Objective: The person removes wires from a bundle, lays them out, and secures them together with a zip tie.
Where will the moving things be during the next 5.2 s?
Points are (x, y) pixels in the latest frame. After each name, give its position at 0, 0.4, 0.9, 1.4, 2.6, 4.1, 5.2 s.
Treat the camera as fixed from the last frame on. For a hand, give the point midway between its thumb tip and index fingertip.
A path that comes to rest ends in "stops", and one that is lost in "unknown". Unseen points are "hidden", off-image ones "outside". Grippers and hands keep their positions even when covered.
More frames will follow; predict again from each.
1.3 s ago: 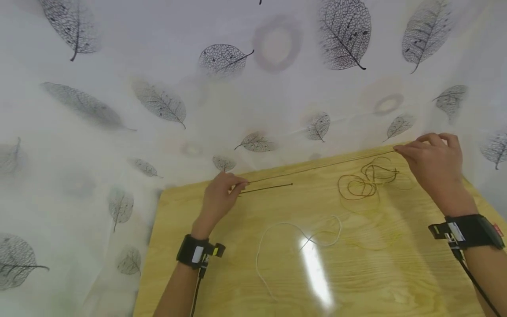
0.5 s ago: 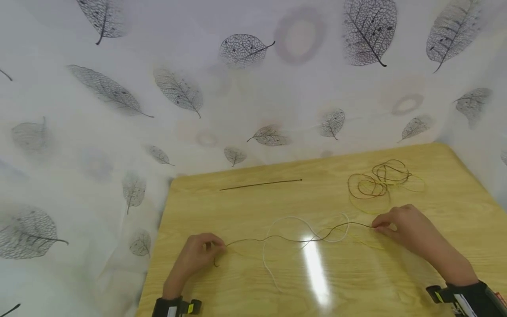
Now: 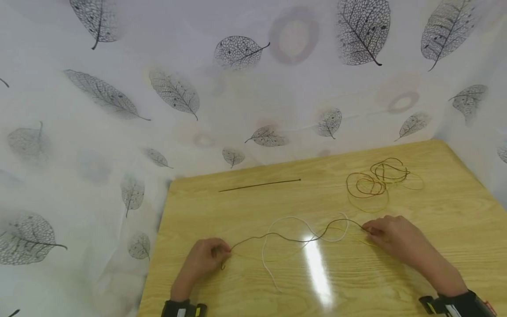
dark brown wire: (390, 171) (390, 171) (390, 171) (390, 171) (380, 166) (344, 171) (207, 191)
left hand: (230, 254) (232, 255) (235, 253) (236, 248) (299, 186) (263, 167) (197, 214)
right hand: (365, 235) (363, 235) (361, 231) (365, 224) (388, 157) (361, 175) (384, 178)

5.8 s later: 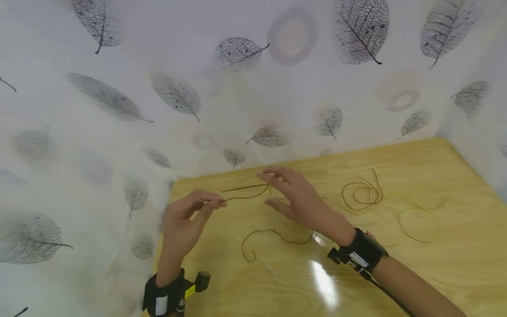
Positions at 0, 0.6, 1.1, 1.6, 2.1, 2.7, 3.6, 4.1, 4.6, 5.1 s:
dark brown wire: (267, 187) (276, 207) (288, 222) (291, 246) (291, 247) (302, 250) (302, 250) (315, 254) (319, 253) (289, 223)
left hand: (217, 202) (200, 227) (213, 235) (221, 239) (226, 237) (228, 245) (247, 230) (315, 219) (292, 204) (217, 223)
right hand: (263, 193) (339, 202) (360, 219) (353, 227) (351, 225) (372, 209) (368, 192) (329, 220) (344, 221) (358, 226)

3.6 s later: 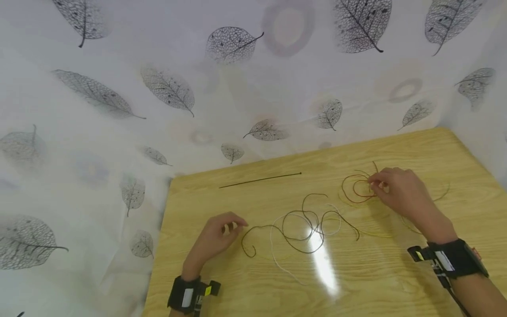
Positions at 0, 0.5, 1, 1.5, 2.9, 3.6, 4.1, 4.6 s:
dark brown wire: (309, 252) (314, 253) (318, 252) (288, 221) (300, 253) stops
red wire: (359, 188) (359, 188) (359, 188) (359, 188) (359, 188) (359, 188) (359, 188) (374, 187)
left hand: (245, 227) (315, 215) (291, 200) (215, 221) (226, 231) (236, 230) (240, 224) (272, 194)
right hand: (368, 187) (329, 216) (344, 217) (358, 221) (342, 219) (345, 216) (364, 198) (374, 179)

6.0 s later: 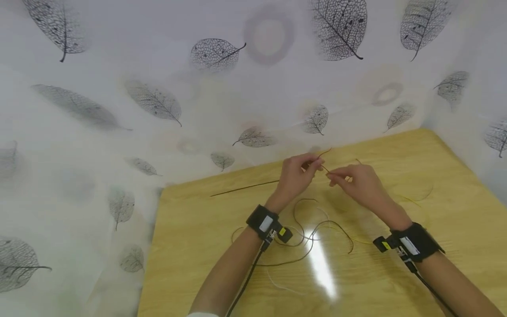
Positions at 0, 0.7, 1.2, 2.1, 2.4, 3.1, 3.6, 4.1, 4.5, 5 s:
red wire: (349, 179) (334, 170) (294, 182) (286, 217) (287, 238) (290, 249) stops
yellow wire: (412, 206) (412, 206) (412, 206) (412, 206) (412, 206) (412, 206) (412, 206) (412, 206) (412, 206) (378, 213)
left hand: (322, 162) (239, 184) (205, 206) (193, 239) (200, 248) (204, 245) (214, 243) (218, 240) (219, 231) (270, 186)
right hand: (329, 176) (353, 171) (362, 167) (357, 201) (358, 218) (351, 223) (345, 224) (353, 204) (363, 186) (368, 168)

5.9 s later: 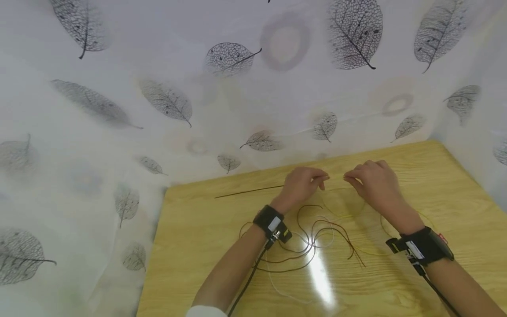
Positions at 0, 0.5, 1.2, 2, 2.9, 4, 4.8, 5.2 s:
yellow wire: (372, 216) (338, 182) (305, 197) (297, 218) (295, 231) stops
left hand: (328, 178) (265, 187) (212, 215) (192, 236) (196, 244) (215, 242) (265, 208) (317, 189)
right hand: (346, 179) (376, 180) (383, 186) (382, 199) (384, 224) (370, 221) (356, 193) (341, 184)

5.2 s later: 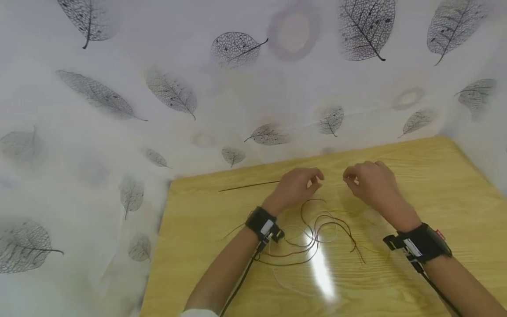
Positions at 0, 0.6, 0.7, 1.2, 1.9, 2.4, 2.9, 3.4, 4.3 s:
yellow wire: (342, 202) (340, 196) (337, 193) (319, 191) (303, 218) (302, 219) (302, 221) (298, 209) (300, 200)
left hand: (322, 184) (331, 166) (327, 163) (293, 162) (232, 225) (229, 229) (231, 233) (237, 228) (232, 205)
right hand: (347, 180) (331, 173) (328, 180) (324, 191) (341, 215) (344, 216) (340, 219) (335, 214) (336, 215)

